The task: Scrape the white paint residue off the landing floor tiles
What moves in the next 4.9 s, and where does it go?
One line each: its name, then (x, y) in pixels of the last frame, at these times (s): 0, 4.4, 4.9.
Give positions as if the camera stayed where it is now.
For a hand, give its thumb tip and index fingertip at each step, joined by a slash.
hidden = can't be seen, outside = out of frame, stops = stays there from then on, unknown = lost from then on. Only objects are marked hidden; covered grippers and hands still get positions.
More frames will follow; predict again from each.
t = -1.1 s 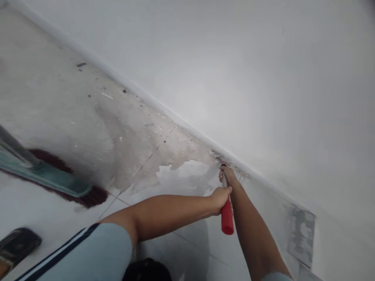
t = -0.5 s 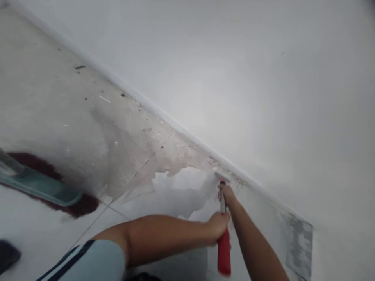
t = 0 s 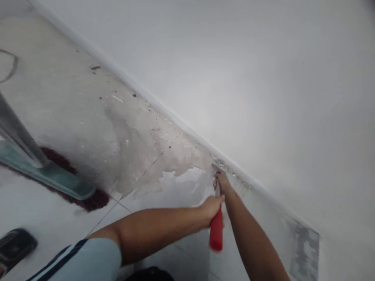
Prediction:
red-handled floor scraper: (217, 205) (85, 248) (146, 173)
left hand: (221, 201)/(222, 209) (47, 266)/(80, 247) (140, 169)/(137, 176)
right hand: (212, 181)/(210, 181) (124, 203)/(126, 205) (159, 155)/(161, 154)

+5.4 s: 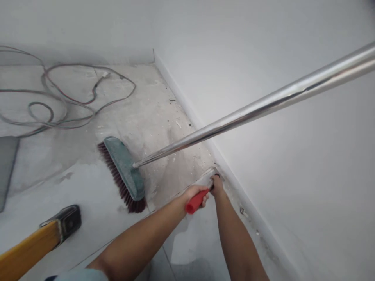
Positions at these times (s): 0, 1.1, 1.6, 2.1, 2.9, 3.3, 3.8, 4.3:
red-handled floor scraper: (203, 193) (196, 200) (199, 192) (188, 208) (220, 213) (216, 207) (218, 199) (226, 186)
left hand: (207, 191)/(205, 195) (202, 190)/(202, 194) (197, 193)/(196, 197) (192, 196)/(192, 202) (206, 235)/(202, 245) (199, 247)/(199, 250) (196, 237)/(197, 239) (193, 231)/(195, 233)
right hand: (209, 180)/(211, 181) (207, 181)/(209, 182) (203, 183)/(206, 183) (199, 186)/(202, 188) (213, 204)/(214, 201) (209, 196)/(211, 198) (210, 191)/(215, 193) (217, 182)/(221, 186)

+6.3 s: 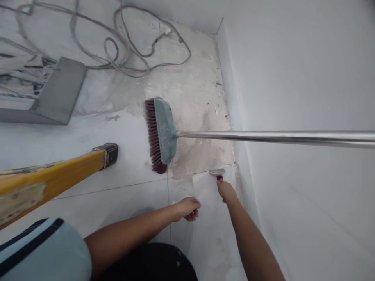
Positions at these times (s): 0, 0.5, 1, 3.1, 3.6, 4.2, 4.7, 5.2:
red-handled floor scraper: (224, 192) (213, 201) (199, 211) (187, 214) (199, 215) (216, 213) (231, 207) (237, 203)
left hand: (201, 208)/(201, 209) (201, 228)/(195, 234) (199, 252)/(192, 258) (193, 242)/(188, 245) (201, 249)/(192, 250) (206, 232)/(200, 233) (205, 222)/(200, 225) (207, 218)/(202, 222)

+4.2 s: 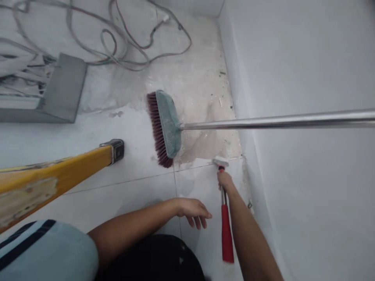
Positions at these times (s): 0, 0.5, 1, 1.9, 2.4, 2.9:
red-handled floor scraper: (224, 205) (240, 199) (245, 195) (252, 200) (250, 205) (246, 188)
left hand: (215, 222)/(209, 224) (214, 213)/(209, 216) (216, 210)/(210, 213) (216, 203)/(212, 208) (218, 208)/(214, 212) (220, 206)/(215, 208)
right hand: (220, 171)/(219, 179) (231, 169)/(230, 176) (233, 169)/(233, 176) (236, 169)/(238, 177) (233, 172)/(236, 180) (232, 165)/(233, 171)

